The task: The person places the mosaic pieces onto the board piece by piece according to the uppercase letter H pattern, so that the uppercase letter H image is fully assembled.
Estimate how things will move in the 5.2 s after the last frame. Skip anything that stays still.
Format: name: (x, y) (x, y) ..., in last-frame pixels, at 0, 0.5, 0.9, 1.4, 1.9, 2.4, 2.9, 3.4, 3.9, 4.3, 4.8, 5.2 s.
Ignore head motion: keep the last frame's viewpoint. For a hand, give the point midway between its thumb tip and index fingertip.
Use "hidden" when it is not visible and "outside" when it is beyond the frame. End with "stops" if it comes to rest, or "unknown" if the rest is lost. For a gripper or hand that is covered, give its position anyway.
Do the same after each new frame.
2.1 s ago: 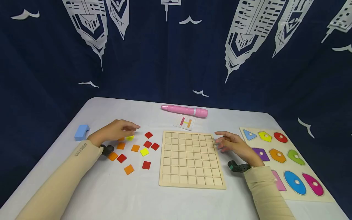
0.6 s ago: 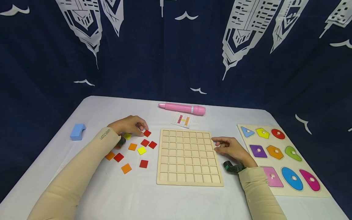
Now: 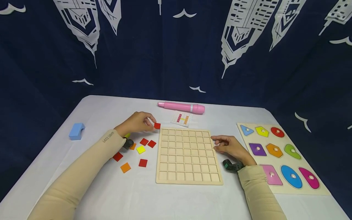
red square tile: (157, 126) (169, 128) (176, 132) (179, 137) stops
left hand: (158, 126) (171, 129) (178, 133) (181, 138) (181, 139) (179, 134) (160, 137) (132, 139) (124, 141) (122, 151) (120, 156) (120, 157)

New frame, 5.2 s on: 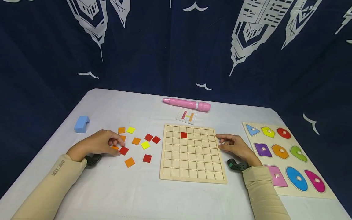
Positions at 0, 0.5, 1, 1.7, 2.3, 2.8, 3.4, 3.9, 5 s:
red square tile: (124, 150) (129, 145) (142, 142) (164, 138) (181, 137) (185, 138) (184, 140) stops
left hand: (126, 152) (131, 147) (143, 144) (166, 139) (182, 138) (188, 139) (185, 141) (186, 142) (170, 148)

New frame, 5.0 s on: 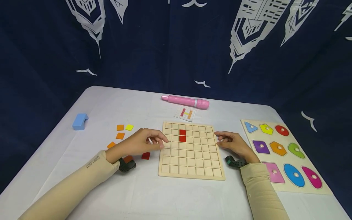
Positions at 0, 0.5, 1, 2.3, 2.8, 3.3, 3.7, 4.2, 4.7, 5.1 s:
red square tile: (146, 156) (146, 156) (146, 156) (146, 155) (149, 152) (155, 152) (162, 152) (173, 151) (179, 147) (183, 146)
left hand: (169, 145) (162, 146) (154, 139) (146, 156) (150, 153) (156, 153) (164, 154) (174, 151) (179, 148) (184, 146)

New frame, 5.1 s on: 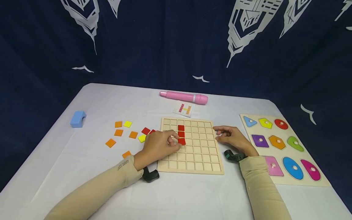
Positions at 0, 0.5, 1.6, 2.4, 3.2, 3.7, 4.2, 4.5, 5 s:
red square tile: (146, 131) (146, 131) (146, 131) (146, 131) (146, 131) (146, 131) (146, 129) (149, 124) (162, 128)
left hand: (183, 142) (182, 140) (183, 141) (167, 124) (148, 126) (148, 131) (148, 129) (151, 126) (163, 129)

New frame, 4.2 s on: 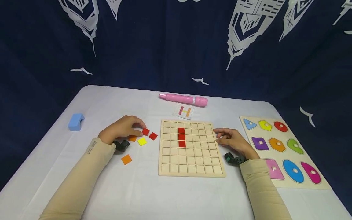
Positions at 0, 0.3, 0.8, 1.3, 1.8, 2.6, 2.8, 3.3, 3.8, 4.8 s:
red square tile: (145, 131) (149, 127) (162, 131) (169, 137) (178, 141) (182, 147) (183, 149) stops
left hand: (148, 132) (151, 128) (163, 132) (171, 138) (180, 141) (184, 147) (184, 150) (184, 151) (171, 136) (156, 136)

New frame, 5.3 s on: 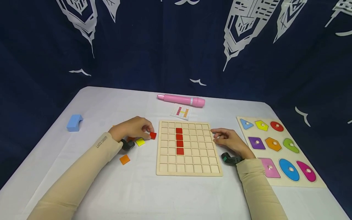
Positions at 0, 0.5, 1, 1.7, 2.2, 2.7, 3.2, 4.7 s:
red square tile: (153, 136) (161, 133) (169, 142) (178, 158) stops
left hand: (155, 136) (163, 134) (170, 143) (179, 157) (182, 162) (182, 159) (181, 160) (132, 123)

